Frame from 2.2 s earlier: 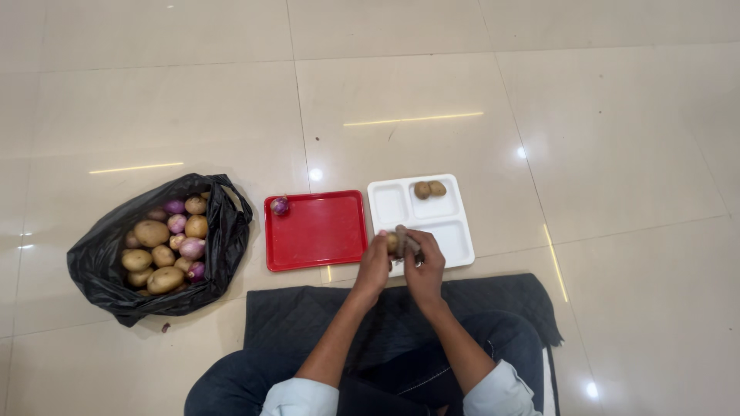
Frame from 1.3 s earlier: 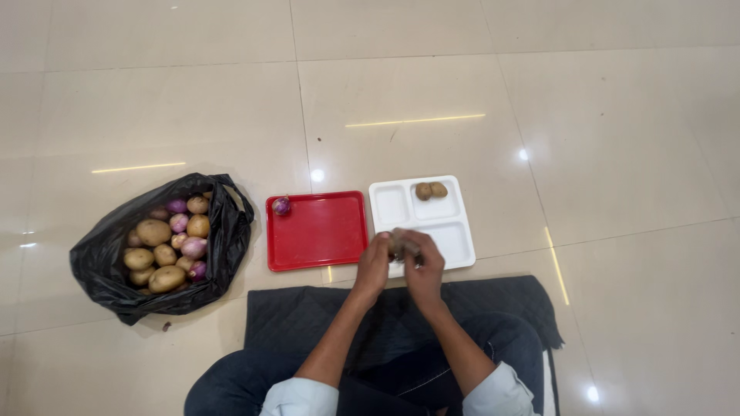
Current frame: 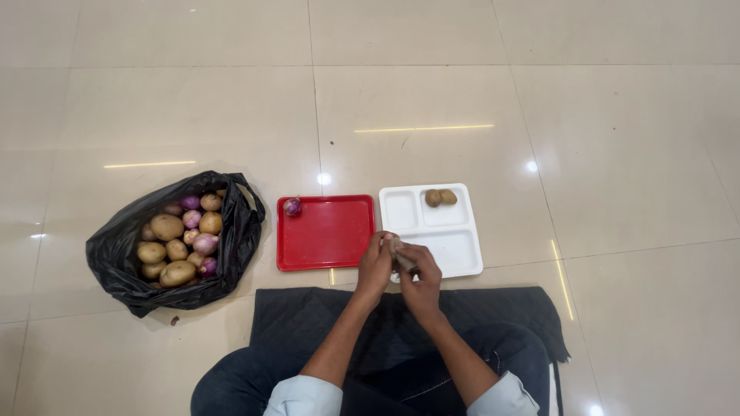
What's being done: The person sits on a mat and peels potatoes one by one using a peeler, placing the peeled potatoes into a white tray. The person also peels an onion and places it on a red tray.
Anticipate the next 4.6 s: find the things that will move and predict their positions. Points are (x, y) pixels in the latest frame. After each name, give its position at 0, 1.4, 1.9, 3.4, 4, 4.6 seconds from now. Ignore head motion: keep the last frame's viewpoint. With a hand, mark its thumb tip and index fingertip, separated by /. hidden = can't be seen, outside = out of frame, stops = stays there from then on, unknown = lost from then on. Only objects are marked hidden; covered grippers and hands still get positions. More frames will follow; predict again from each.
small brown potato: (387, 245) (403, 245) (398, 243) (408, 251) (401, 251) (397, 249)
small grey cloth: (401, 255) (421, 246) (417, 248) (422, 245) (412, 248) (410, 249)
left hand: (387, 233)/(395, 235) (416, 248)/(404, 237) (410, 249)/(398, 235) (414, 248)/(409, 244) (393, 238)/(404, 251) (388, 237)/(402, 249)
right hand: (403, 266)/(399, 250) (417, 248)/(416, 235) (415, 255)/(414, 238) (417, 248)/(417, 234) (414, 254)/(410, 235) (413, 255)/(410, 237)

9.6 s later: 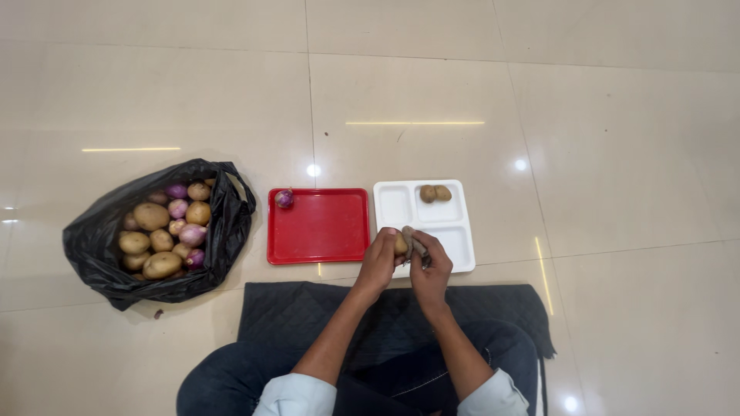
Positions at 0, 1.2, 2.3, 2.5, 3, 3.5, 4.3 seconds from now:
small grey cloth: (414, 243) (398, 250) (419, 245) (411, 251) (426, 238) (420, 241) (425, 239)
left hand: (390, 233)/(402, 241) (381, 227)/(399, 242) (406, 233)/(406, 233) (401, 230)/(397, 225) (422, 247)/(412, 229) (418, 247)/(405, 231) (421, 245)/(410, 235)
right hand: (415, 250)/(412, 231) (403, 260)/(395, 243) (414, 246)/(415, 230) (406, 254)/(409, 237) (420, 242)/(424, 229) (416, 247)/(417, 233) (421, 245)/(423, 228)

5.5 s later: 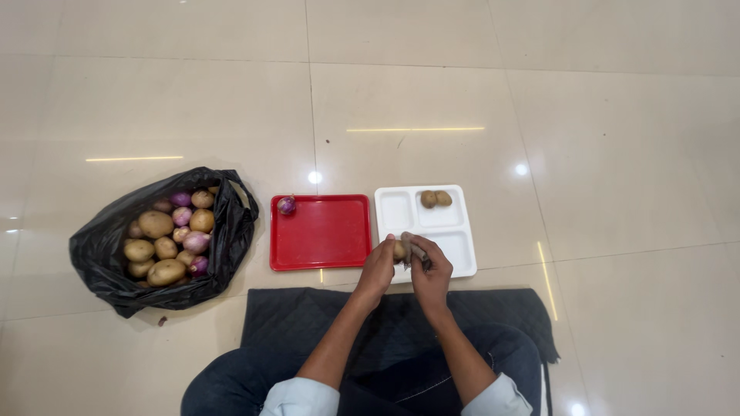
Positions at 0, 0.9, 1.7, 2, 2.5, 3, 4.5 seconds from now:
right hand: (413, 254)/(410, 236) (408, 265)/(398, 246) (414, 256)/(411, 237) (415, 255)/(413, 236) (404, 264)/(398, 249) (414, 257)/(413, 235) (416, 257)/(411, 238)

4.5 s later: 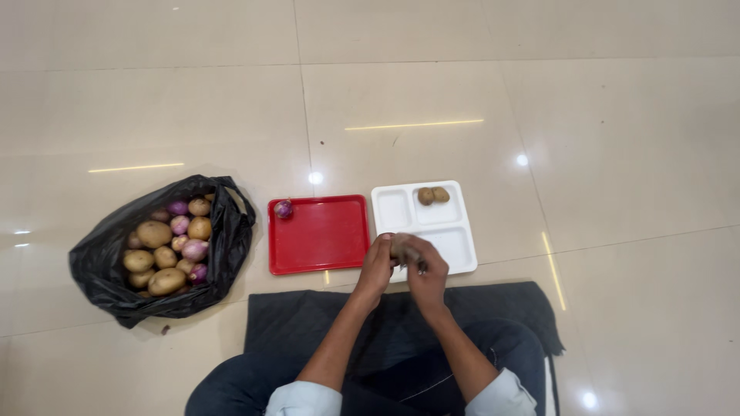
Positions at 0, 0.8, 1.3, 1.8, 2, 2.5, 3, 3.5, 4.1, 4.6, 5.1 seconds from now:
right hand: (413, 256)/(407, 237) (406, 262)/(398, 245) (412, 253)/(410, 233) (405, 269)/(394, 249) (413, 256)/(410, 234) (406, 264)/(398, 246) (412, 253)/(410, 234) (406, 266)/(395, 248) (409, 258)/(406, 240) stops

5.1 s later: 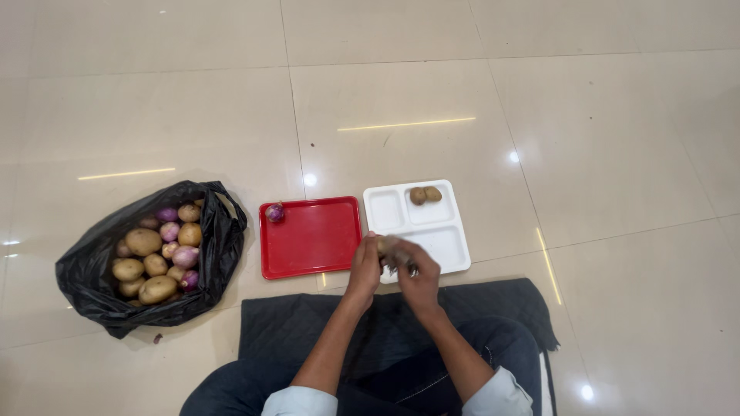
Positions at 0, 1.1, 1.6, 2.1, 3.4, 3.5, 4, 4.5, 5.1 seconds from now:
right hand: (400, 260)/(399, 241) (396, 264)/(388, 252) (407, 253)/(403, 234) (397, 269)/(385, 254) (399, 260)/(396, 241) (398, 263)/(390, 247) (403, 256)/(400, 236) (402, 265)/(391, 248) (398, 267)/(391, 247)

